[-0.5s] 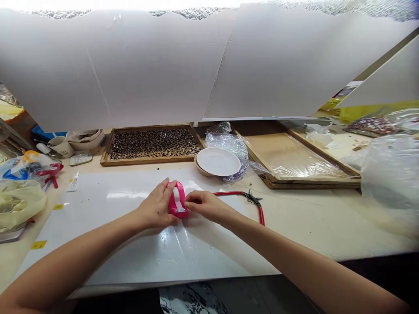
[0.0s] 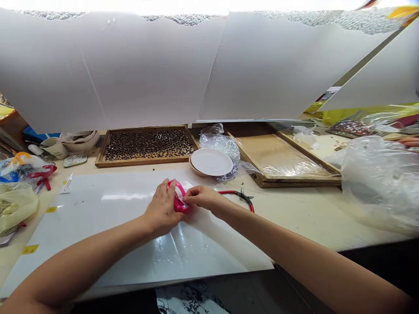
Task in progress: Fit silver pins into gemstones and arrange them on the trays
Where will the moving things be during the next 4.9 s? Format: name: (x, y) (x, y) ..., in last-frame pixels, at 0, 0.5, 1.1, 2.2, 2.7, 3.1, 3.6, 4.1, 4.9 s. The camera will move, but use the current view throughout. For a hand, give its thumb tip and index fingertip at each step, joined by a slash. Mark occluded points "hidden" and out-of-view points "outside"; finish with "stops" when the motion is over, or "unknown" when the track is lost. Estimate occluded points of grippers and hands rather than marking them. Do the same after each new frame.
pink tape dispenser: (179, 198) (180, 196) (181, 196) (188, 201) (208, 202) (256, 206) stops
small piece of white tape: hidden hidden (196, 212) (207, 185) (184, 188) (165, 190) (138, 194) (125, 163) (128, 162)
left hand: (184, 215)/(174, 180) (187, 209)/(176, 179) (187, 212)/(176, 178) (181, 217)/(176, 187) (144, 218)/(150, 221) (137, 214)/(143, 216) (136, 195)/(138, 188) (124, 165)/(120, 166) (128, 158)/(127, 160)
right hand: (183, 200)/(188, 203) (189, 201)/(192, 206) (194, 211)/(203, 218) (202, 208)/(206, 189) unknown

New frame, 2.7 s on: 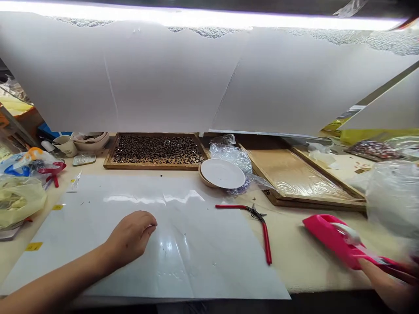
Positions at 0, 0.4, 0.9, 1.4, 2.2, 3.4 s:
pink tape dispenser: (235, 216) (291, 225) stops
small piece of white tape: (195, 197) (176, 198) (150, 199) (137, 167) stops
left hand: (151, 225)/(157, 229) (144, 220)/(150, 223) (145, 200)/(147, 192) (133, 167)/(130, 168) (136, 161)/(134, 162) (137, 173)/(136, 170)

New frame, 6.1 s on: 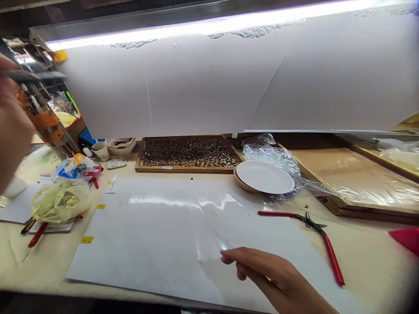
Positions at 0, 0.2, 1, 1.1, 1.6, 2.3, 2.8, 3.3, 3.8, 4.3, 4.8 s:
black pen with gold tip: hidden (196, 214) (307, 205) (254, 191) (176, 157) (176, 161) (176, 161) (176, 161) (176, 161) (176, 162) (184, 154)
black pen cap: hidden (163, 205) (157, 228) (160, 217) (166, 180) (165, 181) (166, 181) (166, 181) (166, 181) (166, 181) (159, 171)
right hand: (240, 263)/(219, 253) (212, 250)/(195, 209) (269, 194)/(241, 187) (231, 178)/(218, 178) (166, 160)/(168, 161) (166, 163)/(169, 165) (168, 163)/(170, 165) (167, 163)/(170, 165) (167, 164)/(170, 166) (167, 164)/(170, 166) (169, 156)/(171, 156)

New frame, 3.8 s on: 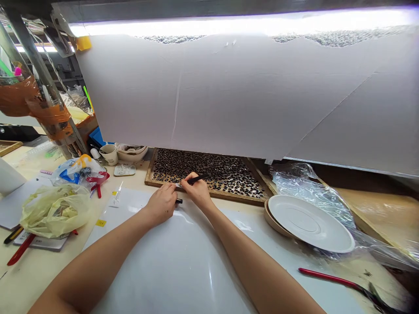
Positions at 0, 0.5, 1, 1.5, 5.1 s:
black pen with gold tip: (194, 180) (194, 180) (209, 175) (197, 178) hidden
black pen cap: (179, 201) (179, 201) (173, 189) (173, 187) hidden
left hand: (174, 201)/(176, 197) (174, 201)/(177, 198) (177, 190)/(178, 189) (178, 188)/(180, 188) unknown
right hand: (183, 181)/(186, 184) (183, 181)/(186, 183) (189, 174)/(191, 175) (181, 178)/(177, 182) outside

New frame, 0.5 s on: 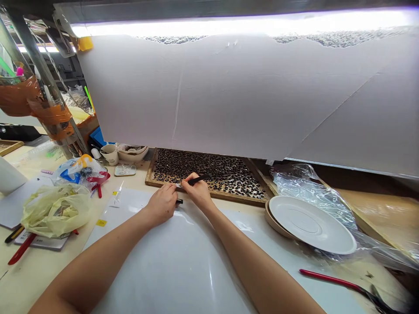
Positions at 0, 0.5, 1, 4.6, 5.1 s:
black pen with gold tip: (194, 181) (209, 175) (198, 178) hidden hidden
black pen cap: (179, 201) (173, 189) (174, 188) hidden hidden
empty wooden tray covered in clear film: (390, 216) (390, 216) (390, 216) (390, 216) (404, 220)
left hand: (175, 201)/(177, 198) (178, 191)/(178, 189) (179, 188)/(180, 188) unknown
right hand: (184, 181)/(186, 184) (189, 175)/(191, 175) (181, 179)/(178, 182) outside unknown

